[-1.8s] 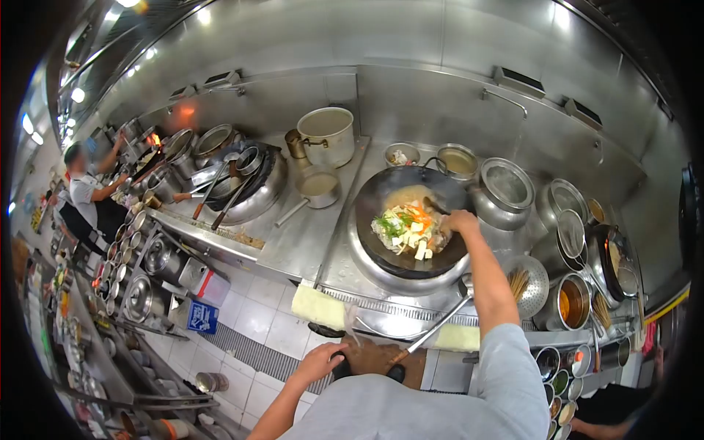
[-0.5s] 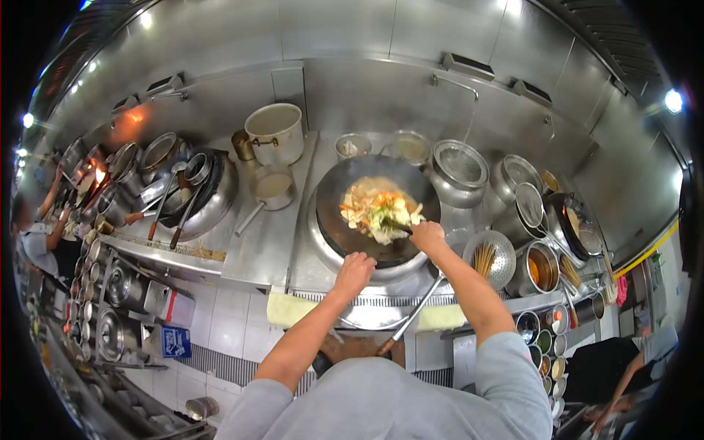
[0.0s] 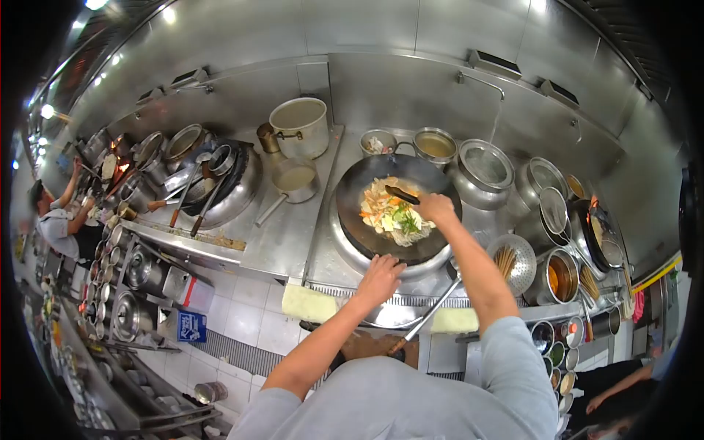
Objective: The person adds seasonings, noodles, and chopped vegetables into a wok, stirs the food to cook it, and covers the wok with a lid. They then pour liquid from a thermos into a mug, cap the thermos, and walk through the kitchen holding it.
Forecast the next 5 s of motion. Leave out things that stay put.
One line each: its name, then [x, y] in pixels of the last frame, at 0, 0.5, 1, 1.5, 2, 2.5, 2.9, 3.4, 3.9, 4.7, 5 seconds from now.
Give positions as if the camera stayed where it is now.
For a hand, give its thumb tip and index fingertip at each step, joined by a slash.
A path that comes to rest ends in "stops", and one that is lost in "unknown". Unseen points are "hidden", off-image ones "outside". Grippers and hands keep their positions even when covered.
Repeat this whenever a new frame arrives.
black tongs: [405, 196] [425, 235] [428, 210] [405, 209] [407, 215] [409, 212] [412, 230] [418, 238] [433, 217] [374, 200] [395, 186]
left hand: [397, 278]/[403, 262] [394, 281]/[397, 255] [397, 293]/[407, 271] [357, 323]/[361, 308] [333, 329]/[335, 317] [322, 339]/[324, 329] [328, 340]/[330, 328] [332, 342]/[334, 330] [328, 340]/[329, 327] [319, 346]/[320, 336] [319, 351]/[320, 340]
right hand: [416, 206]/[423, 202] [436, 242]/[441, 234] [435, 217]/[439, 214] [418, 219]/[419, 214] [424, 221]/[425, 217] [424, 219]/[427, 214] [423, 238]/[428, 233] [431, 246]/[436, 237] [437, 230]/[445, 223] [394, 211]/[393, 204] [411, 196]/[409, 189]

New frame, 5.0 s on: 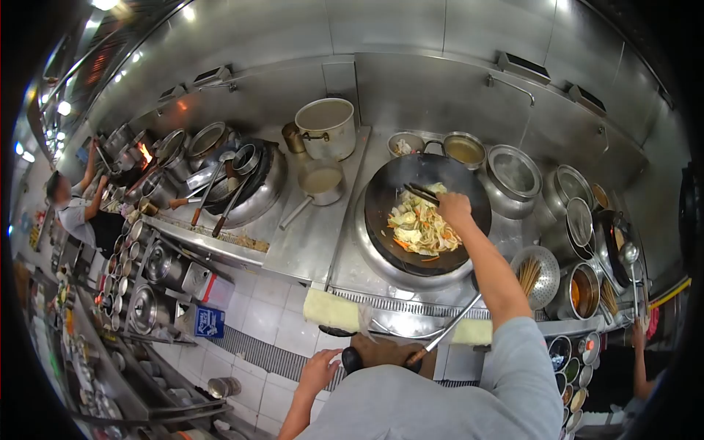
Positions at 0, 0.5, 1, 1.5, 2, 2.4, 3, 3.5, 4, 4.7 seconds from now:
black tongs: [425, 194] [443, 199] [423, 249] [464, 250] [462, 216] [444, 201] [410, 219] [423, 253] [412, 248] [414, 250]
left hand: [339, 360]/[341, 348] [339, 355]/[340, 344] [412, 289]/[418, 276] [433, 276]/[430, 273] [430, 274]/[428, 273] [421, 283]/[424, 272] [337, 353]/[338, 349] [330, 343]/[333, 339] [345, 344]/[347, 340] [334, 346]/[336, 343]
right hand: [440, 205]/[439, 197] [457, 207]/[459, 198] [439, 261]/[440, 247] [478, 267]/[478, 251] [471, 229]/[482, 215] [457, 211]/[460, 204] [420, 234]/[426, 223] [434, 268]/[439, 254] [432, 262]/[430, 243] [428, 258]/[434, 248]

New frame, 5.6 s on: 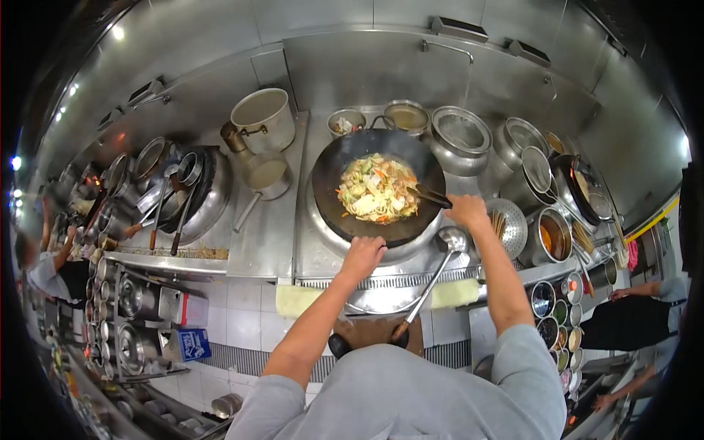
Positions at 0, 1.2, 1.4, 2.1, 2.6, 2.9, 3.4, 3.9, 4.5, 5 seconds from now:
black tongs: [431, 197] [368, 167] [359, 195] [386, 223] [411, 210] [394, 251] [388, 233] [391, 249] [388, 252] [391, 261]
left hand: [384, 246]/[383, 241] [332, 320]/[333, 315] [322, 325]/[322, 319] [328, 325]/[330, 320] [376, 271]/[378, 249] [397, 267]/[405, 262] [371, 243]/[366, 239] [382, 254]/[382, 246] [384, 254]/[382, 247] [386, 263]/[385, 258]
right hand: [443, 212]/[448, 199] [384, 175]/[383, 169] [377, 199]/[378, 191] [404, 235]/[404, 219] [426, 227]/[429, 203] [404, 278]/[425, 246] [428, 322]/[426, 321] [416, 314]/[416, 313] [426, 311]/[424, 309] [426, 311]/[424, 309]

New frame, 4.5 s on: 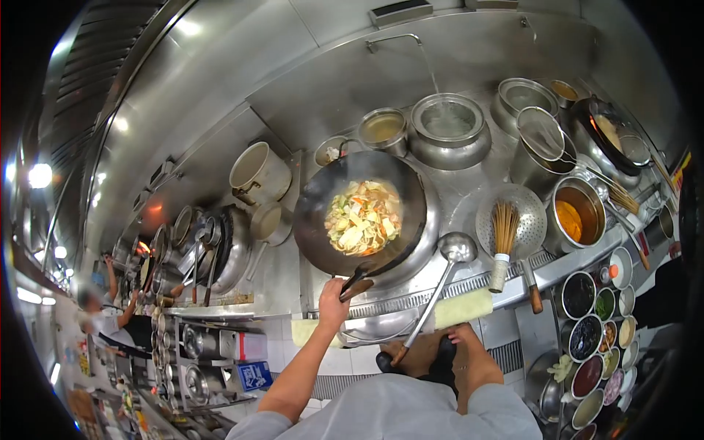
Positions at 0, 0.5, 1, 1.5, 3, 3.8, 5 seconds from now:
black tongs: [354, 285] [352, 296] [342, 328] [338, 344] [336, 361] [333, 358] [368, 274]
black wok with stir-fry: [359, 214] [359, 223] [352, 243] [351, 262] [349, 270] [349, 271] [360, 212]
left hand: [350, 287]/[347, 282] [347, 299]/[343, 294] [338, 324]/[336, 319] [331, 348]/[330, 342] [331, 361]/[329, 353] [329, 358]/[328, 352] [354, 289]/[354, 276]
right hand: [449, 324]/[449, 322] [449, 324]/[448, 323] [449, 324]/[447, 325] [448, 325]/[447, 325] [452, 326]/[450, 327] [450, 328]/[450, 326] [460, 345]/[463, 345]

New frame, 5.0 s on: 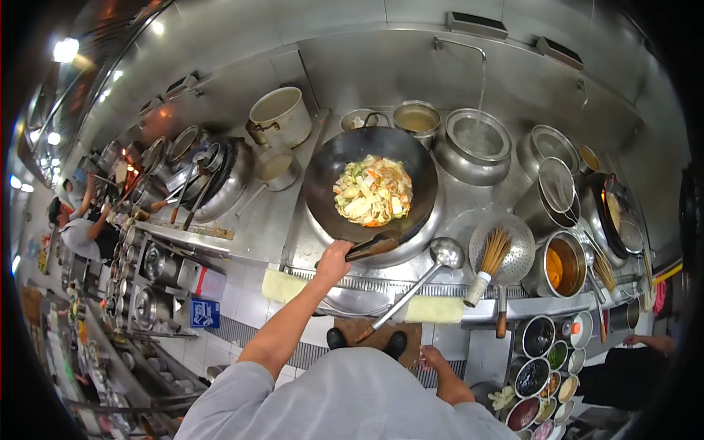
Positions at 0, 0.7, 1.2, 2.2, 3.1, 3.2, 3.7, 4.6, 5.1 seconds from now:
black tongs: [365, 247] [360, 307] [373, 381] [273, 395] [236, 413] [233, 413] [221, 407] [185, 381] [166, 367]
left hand: [347, 257]/[352, 245] [346, 328]/[347, 318] [358, 390]/[363, 367] [273, 404]/[274, 407] [238, 414]/[245, 422] [237, 414]/[244, 422] [222, 406]/[232, 415] [183, 379]/[188, 387] [163, 363]/[171, 371]
right hand: [418, 344]/[419, 346] [391, 414]/[389, 415] [402, 416]/[403, 414] [394, 387]/[394, 384] [302, 346]/[304, 345] [275, 326]/[274, 325] [220, 316]/[222, 315] [154, 268]/[151, 260] [165, 264]/[163, 258]

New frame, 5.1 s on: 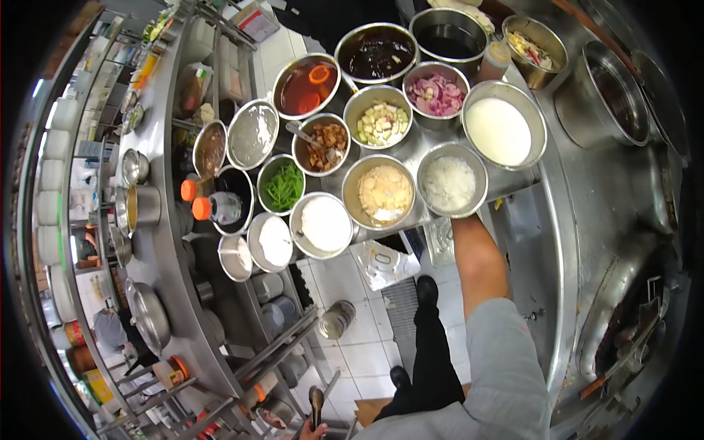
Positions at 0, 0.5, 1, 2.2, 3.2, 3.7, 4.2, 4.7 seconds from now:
black tongs: [316, 408] [324, 403] [309, 373] outside outside outside hidden outside
round steel wok lid: [437, 261] [433, 308] [427, 348] outside outside outside stops
left hand: [324, 423]/[322, 419] [328, 419]/[324, 415] [311, 389]/[304, 378] outside/[412, 437] outside outside unknown
right hand: [446, 179]/[453, 164] [445, 177]/[450, 165] [441, 339]/[447, 328] outside unknown

